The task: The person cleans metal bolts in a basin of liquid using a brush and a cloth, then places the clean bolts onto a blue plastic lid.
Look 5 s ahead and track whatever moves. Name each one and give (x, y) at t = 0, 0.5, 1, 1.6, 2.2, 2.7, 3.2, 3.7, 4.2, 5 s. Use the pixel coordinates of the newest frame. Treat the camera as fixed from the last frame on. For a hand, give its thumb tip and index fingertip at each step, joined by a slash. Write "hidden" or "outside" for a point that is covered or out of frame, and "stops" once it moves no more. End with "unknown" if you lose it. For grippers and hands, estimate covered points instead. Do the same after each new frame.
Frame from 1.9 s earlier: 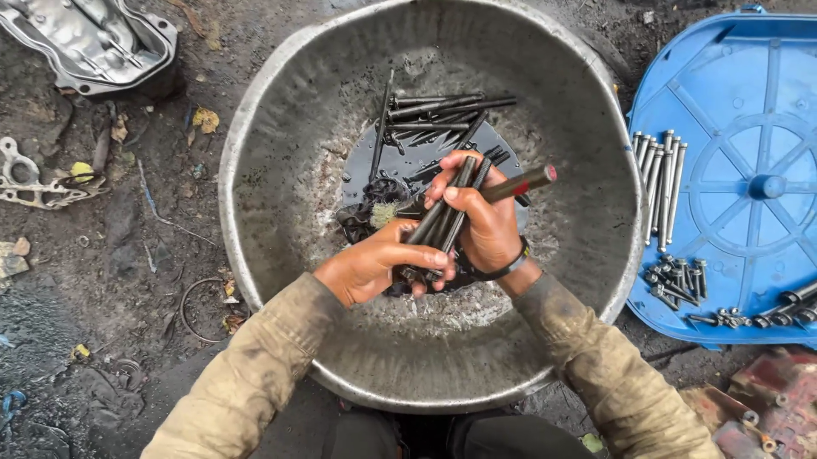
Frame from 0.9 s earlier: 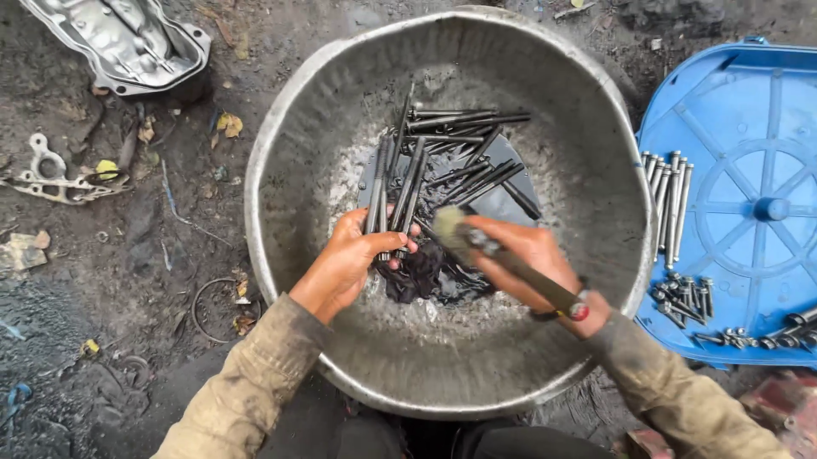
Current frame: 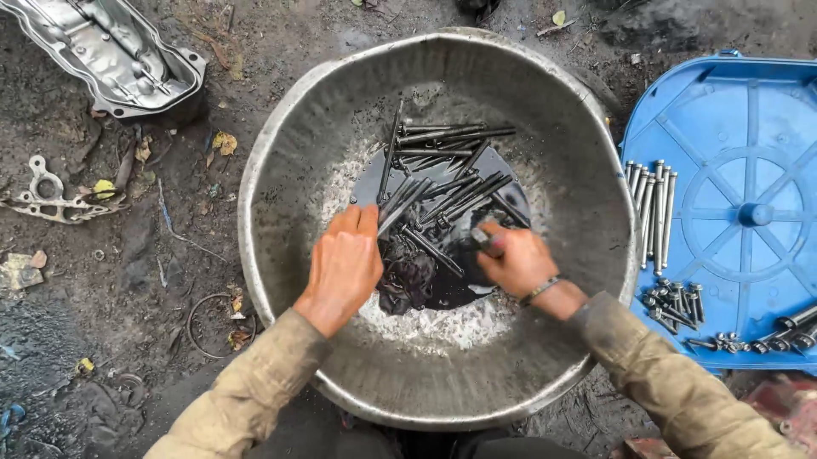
paintbrush with red-tipped handle: (483, 241) (502, 201) (493, 236) (474, 234) (461, 283) (461, 283) (461, 283) (461, 283) (461, 283) (500, 274)
bunch of long dark bolts: (389, 214) (388, 222) (393, 209) (407, 232) (439, 211) (598, 177) outside outside outside outside
left hand: (368, 239)/(372, 215) (380, 235)/(385, 212) (390, 234)/(392, 230) (401, 249)/(410, 240) (428, 242)/(421, 206) (408, 236)/(396, 205) (397, 246)/(391, 208) (376, 236)/(368, 204) (446, 197)/(431, 154) (428, 201)/(434, 186)
right hand: (479, 248)/(481, 218) (454, 197)/(455, 177) (480, 245)/(482, 225) (446, 224)/(448, 187) (455, 201)/(442, 200) (480, 185)/(488, 161) (797, 242)/(799, 215) (807, 276)/outside (813, 217)/outside (507, 280)/(485, 244)

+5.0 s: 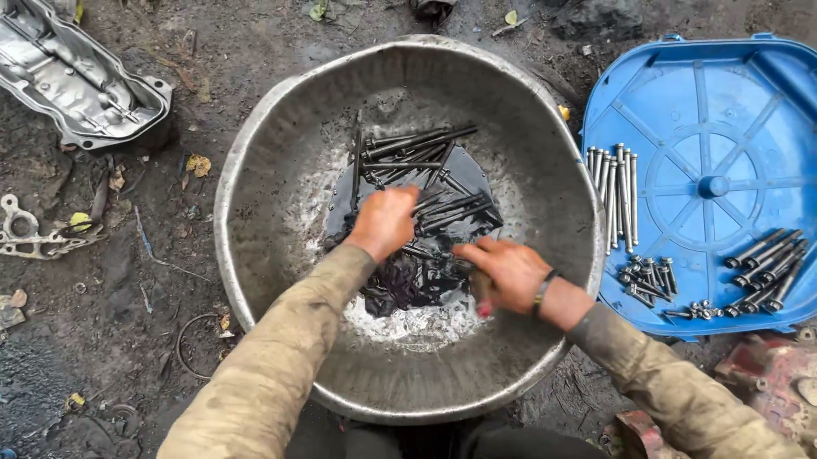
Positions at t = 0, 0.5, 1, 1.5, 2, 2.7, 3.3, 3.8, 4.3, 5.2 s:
paintbrush with red-tipped handle: (479, 278) (502, 232) (518, 248) (453, 249) (443, 249) (474, 189) (438, 231) (450, 281) (498, 247) (473, 247)
bunch of long dark bolts: (411, 207) (349, 195) (352, 197) (344, 180) (326, 179) (335, 209) (328, 201) (337, 213) (342, 199) (355, 223)
left hand: (403, 214)/(408, 199) (364, 189)/(371, 181) (386, 193)/(390, 186) (380, 177)/(381, 167) (347, 168)/(348, 169) (356, 191)/(364, 179) (348, 191)/(359, 190) (324, 184)/(335, 191) (351, 171)/(360, 189) (362, 205)/(372, 222)
right hand: (485, 283)/(461, 251) (453, 232)/(456, 202) (472, 225)/(482, 196) (416, 241)/(423, 215) (440, 262)/(437, 236) (443, 178)/(450, 158) (400, 221)/(405, 191) (417, 275)/(412, 249) (444, 230)/(454, 200) (471, 249)/(463, 220)

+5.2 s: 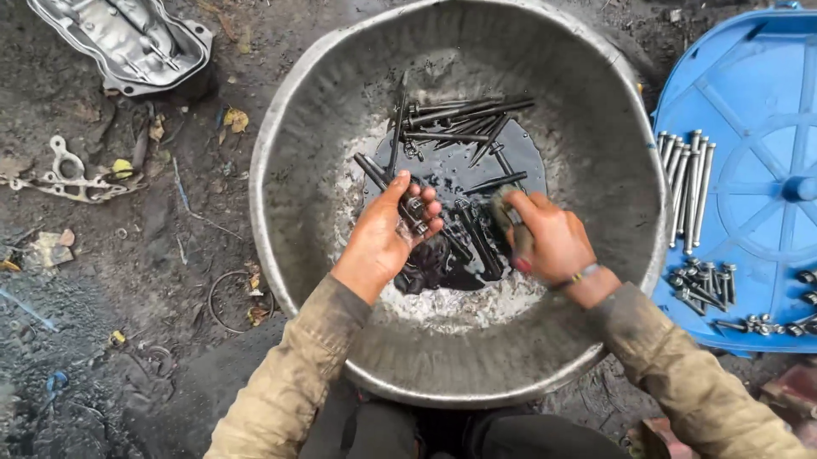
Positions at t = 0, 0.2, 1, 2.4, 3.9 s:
paintbrush with red-tipped handle: (513, 229) (485, 236) (522, 203) (502, 300) (526, 176)
bunch of long dark bolts: (393, 194) (382, 186) (390, 191) (391, 178) (418, 196)
left hand: (402, 176)/(411, 194) (395, 177)/(405, 189) (402, 171)/(410, 188) (402, 166)/(409, 169) (422, 209)/(423, 218)
right hand: (512, 233)/(507, 201) (471, 247)/(463, 214) (504, 198)/(507, 174) (462, 266)/(459, 240) (526, 184)/(521, 155)

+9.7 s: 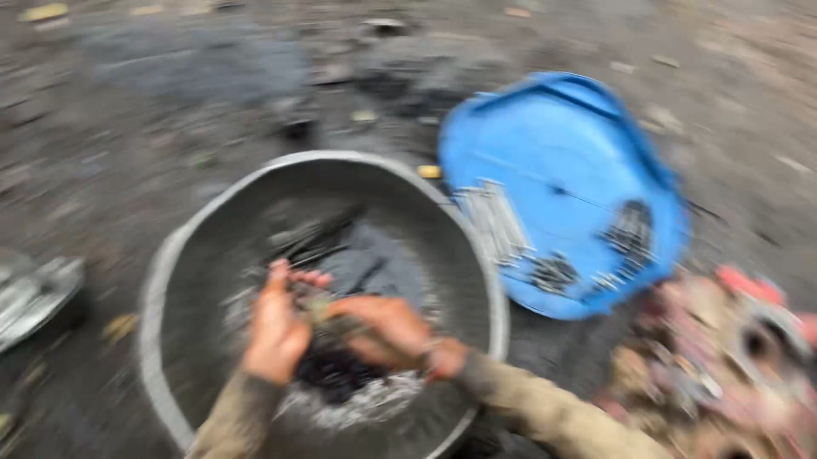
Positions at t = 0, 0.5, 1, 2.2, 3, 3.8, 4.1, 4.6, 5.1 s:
paintbrush with red-tipped handle: (351, 331) (381, 313) (262, 340) (299, 366) (338, 357) stops
bunch of long dark bolts: hidden (252, 309) (180, 374) (126, 388) (238, 314) (346, 268) (524, 170) (512, 200) hidden
left hand: (278, 263)/(294, 276) (227, 288)/(246, 296) (139, 354)/(175, 362) (27, 371)/(105, 388) (215, 293)/(234, 281) (236, 326)/(221, 318) (259, 361)/(228, 329) (205, 373)/(162, 353) (211, 325)/(184, 322)
right hand: (352, 340)/(331, 315) (343, 332)/(334, 309) (230, 341)/(219, 321) (262, 378)/(249, 358) (276, 345)/(268, 314) (361, 276)/(362, 289) (518, 176)/(516, 185) (509, 191)/(527, 195) (463, 226)/(459, 212)

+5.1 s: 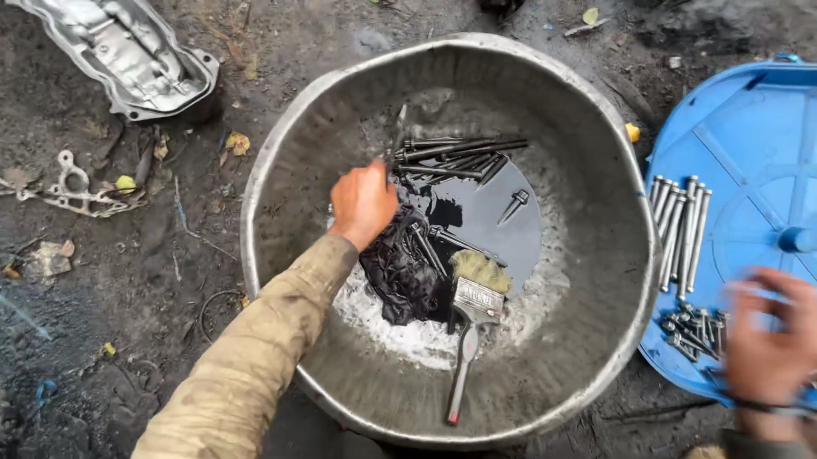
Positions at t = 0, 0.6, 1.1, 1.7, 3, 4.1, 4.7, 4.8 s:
paintbrush with red-tipped handle: (470, 328) (444, 343) (504, 317) (478, 327) (488, 321) (479, 303) (416, 332) (440, 341)
bunch of long dark bolts: (393, 147) (412, 168) (394, 190) (370, 204) (346, 197) (331, 202) (326, 196) (325, 208)
left hand: (392, 185)/(374, 164) (403, 181)/(403, 163) (406, 183)/(417, 188) (377, 174)/(394, 182) (344, 175)/(362, 188) (325, 182)/(342, 200) (348, 202)/(365, 187) (346, 193)/(361, 186)
right hand: (734, 307)/(750, 290) (460, 337)/(434, 300) (459, 284)/(463, 254) (462, 290)/(455, 267) (491, 317)/(476, 287) (487, 289)/(461, 259) (386, 301)/(375, 270) (411, 314)/(390, 280)

